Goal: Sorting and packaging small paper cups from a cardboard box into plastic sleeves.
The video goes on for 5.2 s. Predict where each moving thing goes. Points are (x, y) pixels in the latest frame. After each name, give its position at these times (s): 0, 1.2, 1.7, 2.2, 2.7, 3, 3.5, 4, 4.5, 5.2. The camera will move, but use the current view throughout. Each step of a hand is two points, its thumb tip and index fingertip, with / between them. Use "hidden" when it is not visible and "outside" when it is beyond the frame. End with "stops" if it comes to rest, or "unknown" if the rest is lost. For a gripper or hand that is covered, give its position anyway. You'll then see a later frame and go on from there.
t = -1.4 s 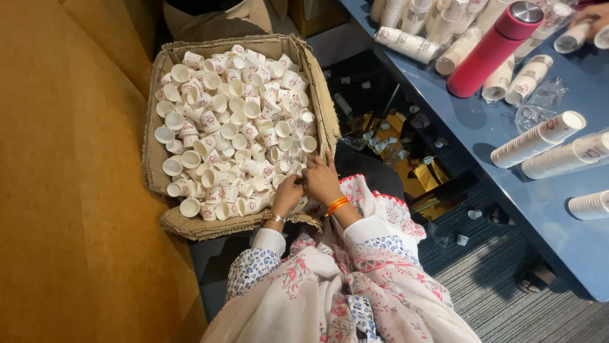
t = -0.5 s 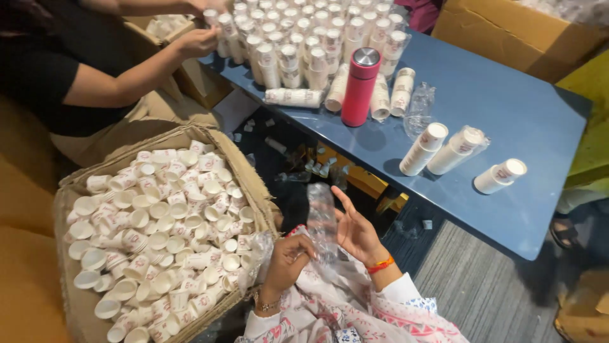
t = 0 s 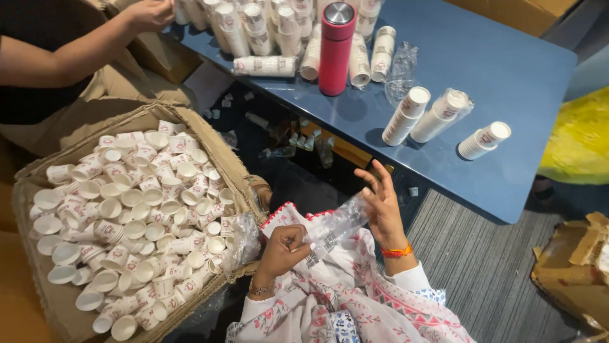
clear plastic sleeve: (335, 225) (287, 221) (296, 233) (320, 266) (414, 216) (492, 103) (425, 92) (403, 160) (288, 301) (288, 302)
tall stack of paper cups: (405, 116) (405, 116) (405, 116) (405, 116) (405, 116) (405, 116) (406, 109) (396, 160) (301, 284) (298, 286)
left hand: (311, 247)/(289, 248) (246, 224)/(249, 212) (254, 227)/(261, 225) (275, 223)/(285, 225) (369, 167)/(371, 171) (410, 82)/(404, 88) (392, 100)/(386, 103) (357, 141)/(361, 149) (280, 222)/(281, 229) (285, 236)/(279, 230)
right hand: (364, 191)/(372, 164) (344, 209)/(344, 203) (352, 209)/(350, 205) (353, 206)/(330, 197) (378, 199)/(368, 188) (439, 111)/(442, 102) (412, 120)/(412, 119) (374, 158)/(373, 148) (304, 224)/(292, 219) (293, 242)/(294, 217)

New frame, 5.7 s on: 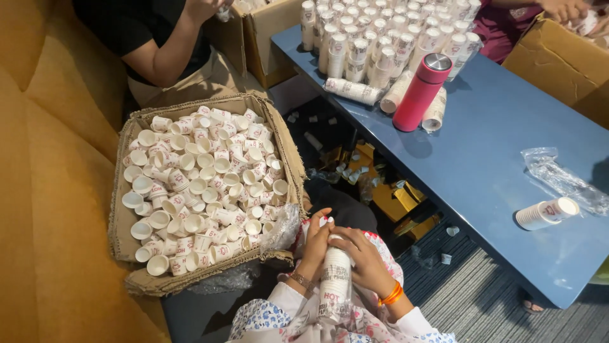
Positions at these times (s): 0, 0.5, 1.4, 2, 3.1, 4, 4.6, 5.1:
clear plastic sleeve: (335, 281) (488, 146) (454, 133) stops
tall stack of paper cups: (335, 278) (485, 147) (450, 133) stops
left hand: (329, 221)/(328, 210) (223, 221)/(219, 214) (259, 233)/(258, 228) (285, 250)/(285, 236) (280, 250)/(281, 233) (280, 242)/(279, 243) (276, 233)/(268, 214) (277, 235)/(265, 215)
right hand: (332, 265)/(331, 241) (455, 165)/(478, 163) (265, 268)/(273, 262) (281, 246)/(283, 242) (284, 232)/(285, 217) (283, 241)/(286, 233) (266, 215)/(277, 205) (272, 215)/(279, 206)

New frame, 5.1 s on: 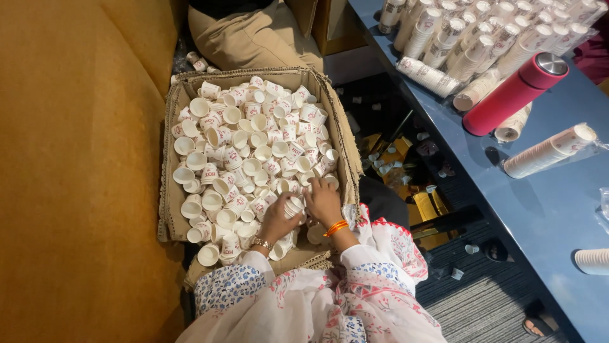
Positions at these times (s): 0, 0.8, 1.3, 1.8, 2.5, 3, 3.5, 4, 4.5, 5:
left hand: (304, 216)/(296, 193) (297, 206)/(290, 193) (297, 208)/(292, 195) (295, 215)/(285, 182) (297, 207)/(289, 193) (294, 207)/(275, 179) (297, 209)/(284, 180) (296, 205)/(287, 186) stops
right hand: (301, 194)/(310, 186) (314, 236)/(307, 232) (308, 228)/(305, 217) (293, 201)/(302, 199) (300, 189)/(302, 163) (291, 188)/(298, 188) (304, 182)/(303, 173) (306, 204)/(304, 185) (308, 212)/(299, 195) (299, 192)/(301, 179)

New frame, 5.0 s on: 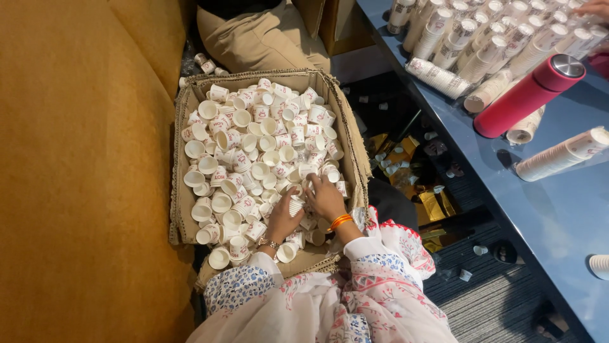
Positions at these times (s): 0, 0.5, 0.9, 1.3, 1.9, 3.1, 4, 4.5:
right hand: (307, 192)/(309, 179) (306, 191)/(308, 183) (318, 207)/(311, 189) (302, 194)/(307, 190) (298, 191)/(303, 188) (299, 191)/(307, 171) (295, 195)/(293, 194) (313, 206)/(315, 184)

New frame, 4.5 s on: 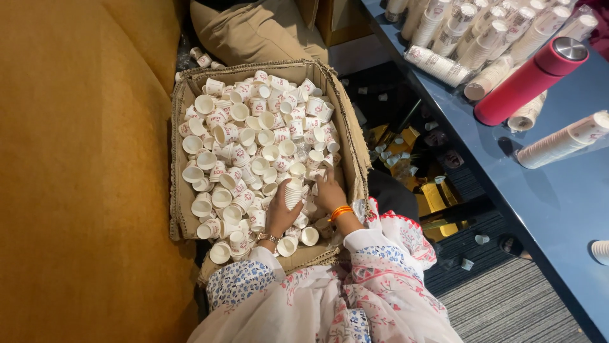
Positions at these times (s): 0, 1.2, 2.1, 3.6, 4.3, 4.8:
tall stack of paper cups: (293, 194) (293, 198) (298, 191) (328, 166) (552, 167) (557, 168)
left hand: (301, 201)/(287, 178) (304, 209)/(293, 177) (301, 204)/(288, 176) (295, 200)/(297, 185) (305, 222)/(299, 213) (284, 194)/(291, 196)
right hand: (314, 199)/(316, 177) (297, 188)/(296, 180) (309, 187)/(316, 169) (318, 193)/(320, 169) (510, 180)/(550, 185) (293, 207)/(287, 183)

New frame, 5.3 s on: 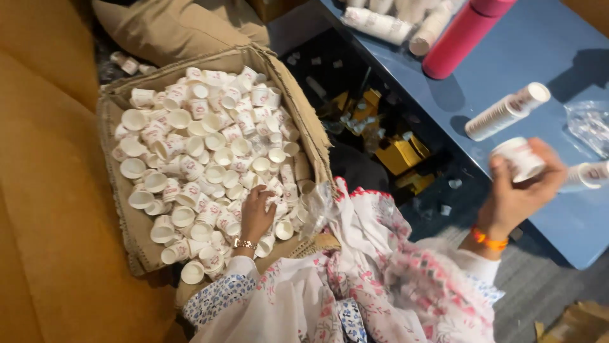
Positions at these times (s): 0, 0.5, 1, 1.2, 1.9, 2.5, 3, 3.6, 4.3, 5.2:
tall stack of paper cups: (506, 111) (506, 111) (506, 111) (506, 111) (506, 111) (506, 111) (506, 111) (506, 111) (506, 111) (503, 130)
short stack of paper cups: (518, 159) (538, 102) (538, 105) (538, 105) (538, 105) (538, 105) (538, 105) (538, 105) (538, 105) (525, 116)
clear plastic sleeve: hidden hidden hidden hidden (268, 148) (289, 162) (418, 235) (540, 180) (576, 105) (506, 125)
left hand: (274, 206)/(273, 196) (272, 206)/(270, 197) (274, 206)/(266, 189) (291, 225)/(287, 208) (274, 167)/(270, 150) (256, 173)/(244, 176) (399, 211)/(403, 206) (510, 126)/(510, 132) (532, 84)/(528, 88) (471, 129)/(464, 129)
right hand: (497, 155)/(534, 151) (525, 113)/(547, 98) (313, 174)/(315, 166) (288, 203)/(287, 185) (287, 209)/(284, 204) (297, 176)/(305, 166) (422, 208)/(421, 183) (558, 151)/(562, 144) (606, 108)/outside (494, 142)/(495, 137)

